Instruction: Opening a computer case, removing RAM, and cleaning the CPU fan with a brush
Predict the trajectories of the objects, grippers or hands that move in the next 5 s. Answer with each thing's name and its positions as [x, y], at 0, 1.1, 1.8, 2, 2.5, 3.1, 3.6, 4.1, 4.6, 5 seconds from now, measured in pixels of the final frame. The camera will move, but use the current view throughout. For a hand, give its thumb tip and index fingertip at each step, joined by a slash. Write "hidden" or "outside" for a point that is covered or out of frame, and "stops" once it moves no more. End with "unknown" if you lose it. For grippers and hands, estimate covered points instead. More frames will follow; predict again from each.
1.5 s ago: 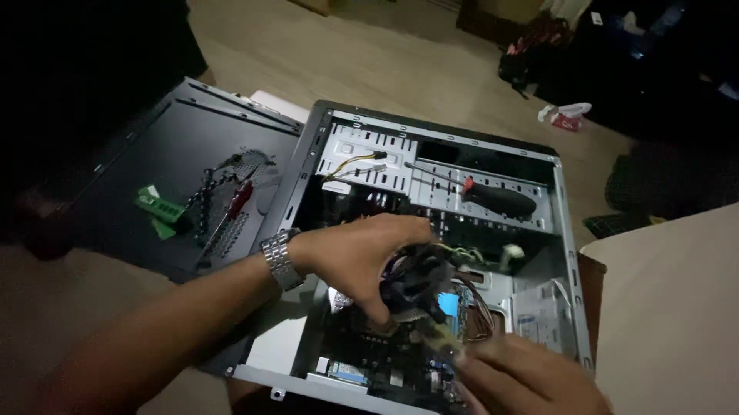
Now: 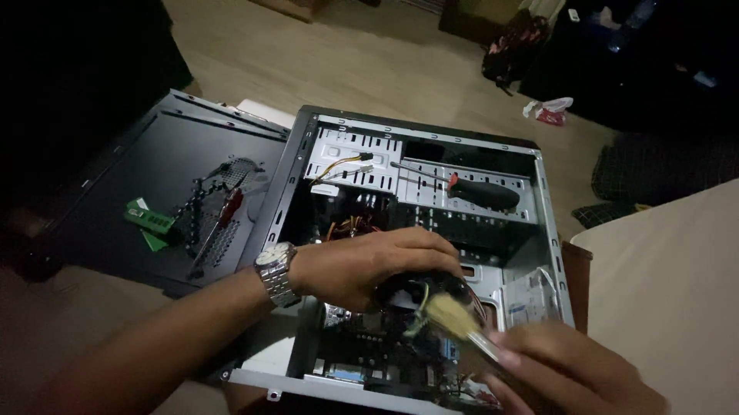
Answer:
black CPU cooler fan with blue label: [418, 295] [416, 288] [417, 286] [422, 285] [431, 289] [412, 272] [418, 284] stops
wooden paintbrush with red handle tip: [508, 362] [476, 367] [504, 355] [546, 347] [508, 317] [549, 363] [503, 365] [522, 351] [515, 359] [500, 368]
left hand: [383, 300]/[457, 275] [382, 300]/[458, 266] [385, 290]/[460, 263] [389, 295]/[464, 262] [384, 325]/[464, 237] [398, 310]/[443, 240] [400, 316]/[447, 254] [396, 323]/[452, 264] [396, 322]/[450, 259] [393, 323]/[444, 264]
right hand: [491, 379]/[496, 348] [462, 377]/[459, 347] [477, 344]/[482, 318] [498, 319]/[497, 322] [474, 292]/[480, 290] [495, 376]/[489, 311] [478, 375]/[487, 339] [490, 342]/[497, 320] [479, 355]/[483, 336] [467, 353]/[470, 340]

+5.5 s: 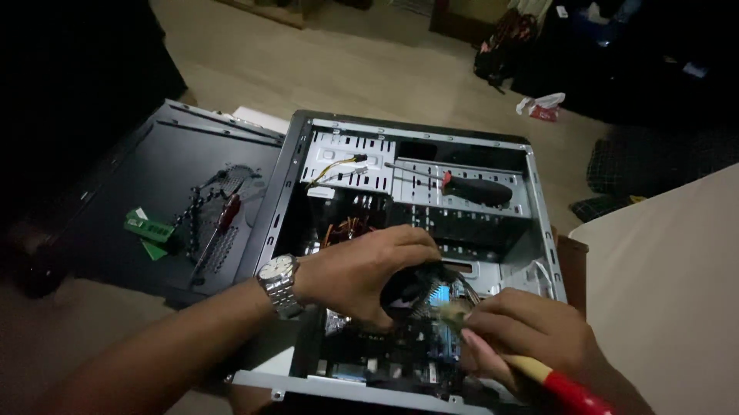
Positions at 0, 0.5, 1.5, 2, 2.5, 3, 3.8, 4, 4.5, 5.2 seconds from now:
black CPU cooler fan with blue label: [413, 290] [415, 289] [426, 310] [436, 281] [423, 283] [423, 285] [424, 293] [425, 292] [414, 266] [352, 161]
wooden paintbrush with red handle tip: [508, 360] [510, 347] [503, 318] [520, 338] [559, 361] [508, 348] [506, 363] [511, 375] [545, 341] [418, 175]
left hand: [388, 322]/[439, 264] [397, 323]/[446, 262] [403, 349]/[466, 271] [429, 346]/[449, 221] [411, 331]/[443, 240] [398, 329]/[451, 250] [406, 317]/[456, 256] [403, 318]/[456, 254] [408, 303]/[443, 223] [344, 140]/[371, 175]
right hand: [471, 339]/[471, 324] [475, 334]/[476, 317] [458, 312]/[457, 293] [460, 316]/[463, 290] [566, 380]/[540, 340] [491, 363]/[486, 324] [494, 383]/[492, 356] [486, 380]/[489, 353] [494, 314]/[500, 302] [406, 187]/[399, 164]

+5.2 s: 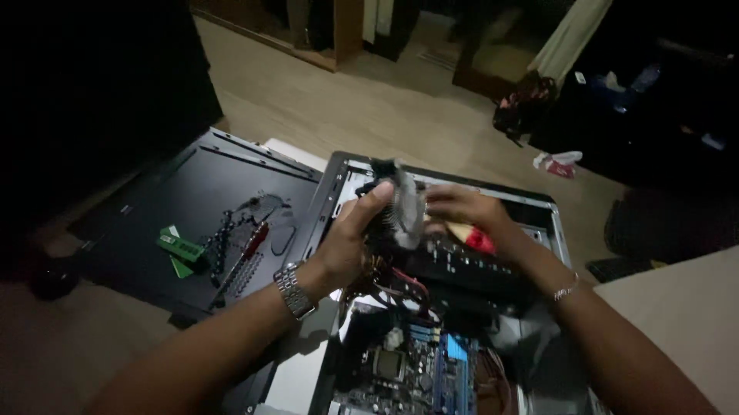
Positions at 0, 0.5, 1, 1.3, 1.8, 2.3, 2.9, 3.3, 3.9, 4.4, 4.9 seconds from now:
black CPU cooler fan with blue label: [393, 207] [416, 228] [426, 253] [429, 257] [438, 263] [444, 273] [460, 292] [456, 282] [451, 277] stops
wooden paintbrush with red handle tip: [455, 227] [433, 214] stops
left hand: [388, 189]/[408, 222] [437, 268]/[419, 215] [437, 294]/[430, 217] [430, 296]/[437, 215] [447, 302]/[440, 217] [445, 313]/[449, 222] [445, 343]/[468, 231] [453, 328]/[459, 241] [447, 314]/[449, 233] stops
right hand: [435, 233]/[430, 210] [461, 273]/[437, 214] [476, 271]/[438, 216] [467, 290]/[445, 202] [474, 309]/[467, 275] [457, 343]/[498, 241] [476, 351]/[512, 255] [468, 345]/[507, 262] [512, 321]/[511, 317] [509, 321]/[498, 292] [510, 315]/[502, 276]

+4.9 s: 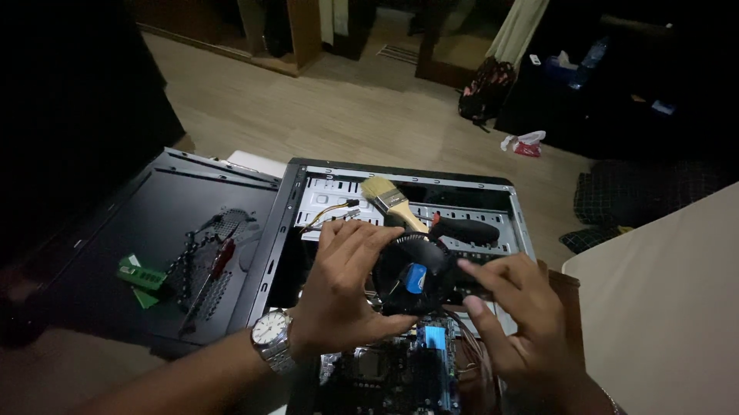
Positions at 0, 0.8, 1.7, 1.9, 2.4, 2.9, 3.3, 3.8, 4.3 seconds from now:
black CPU cooler fan with blue label: [415, 274] [414, 275] [344, 244] [326, 302] outside [350, 408] [346, 408] [351, 396] [350, 403]
wooden paintbrush with red handle tip: [402, 212] [402, 212] [402, 212] [402, 212] [462, 227] [482, 383] [441, 367] [443, 395] outside
left hand: [417, 310]/[404, 233] [415, 308]/[406, 234] [379, 298]/[321, 197] [349, 386]/[318, 270] outside/[337, 379] outside/[329, 364] outside/[315, 373] outside/[325, 366] [366, 408]/[331, 363]
right hand: [471, 305]/[460, 269] [472, 306]/[459, 281] [462, 294]/[462, 271] [435, 283]/[429, 226] [494, 265]/[496, 257] [516, 403]/[506, 376] [396, 394]/[392, 367] outside/[394, 387] outside/[379, 408]

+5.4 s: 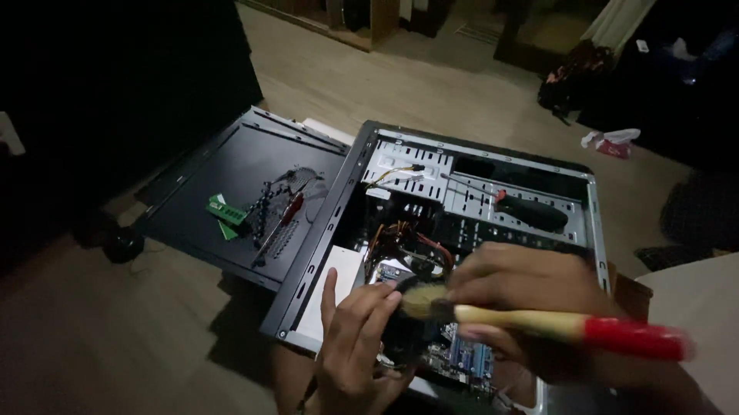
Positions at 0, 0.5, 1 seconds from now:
wooden paintbrush with red handle tip: [514, 319] [507, 304] [555, 327]
left hand: [425, 341]/[393, 294] [429, 349]/[389, 288] [432, 377]/[399, 286]
right hand: [461, 317]/[460, 299] [472, 319]/[465, 295] [501, 340]/[493, 321]

